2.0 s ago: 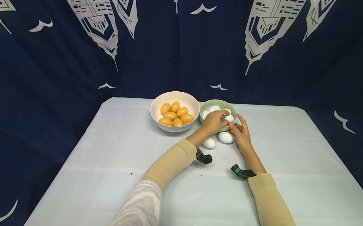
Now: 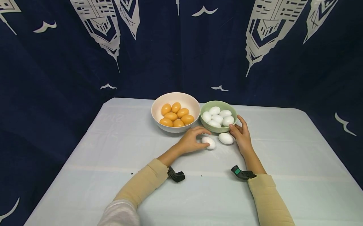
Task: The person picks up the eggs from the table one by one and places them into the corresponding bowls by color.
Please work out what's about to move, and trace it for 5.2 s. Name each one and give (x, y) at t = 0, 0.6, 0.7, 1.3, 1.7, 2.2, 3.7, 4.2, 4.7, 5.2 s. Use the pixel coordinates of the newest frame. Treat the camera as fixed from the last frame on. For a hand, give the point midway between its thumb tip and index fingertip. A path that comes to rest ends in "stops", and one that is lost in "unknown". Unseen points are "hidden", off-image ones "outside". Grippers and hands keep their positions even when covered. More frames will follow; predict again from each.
white egg: (209, 143) (209, 144) (209, 143) (208, 143) (210, 138) (216, 131) (221, 110) stops
left hand: (214, 140) (215, 143) (215, 144) (213, 144) (216, 140) (221, 132) (227, 109) (225, 110) (225, 109) (226, 107)

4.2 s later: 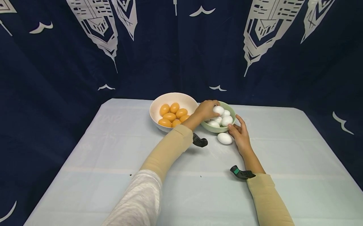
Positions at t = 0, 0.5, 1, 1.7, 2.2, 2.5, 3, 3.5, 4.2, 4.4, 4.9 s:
left hand: (224, 110) (224, 109) (224, 106) (225, 119) (227, 129) (226, 135) (225, 141) (229, 139) (235, 139) stops

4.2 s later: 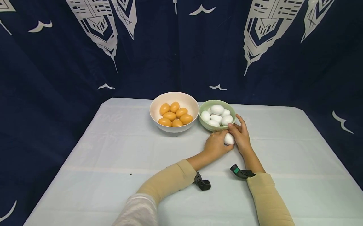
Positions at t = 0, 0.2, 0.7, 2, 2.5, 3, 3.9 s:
white egg: (229, 139) (229, 139) (226, 139) (214, 118) (216, 116) stops
left hand: (235, 139) (235, 139) (233, 139) (222, 118) (222, 115) stops

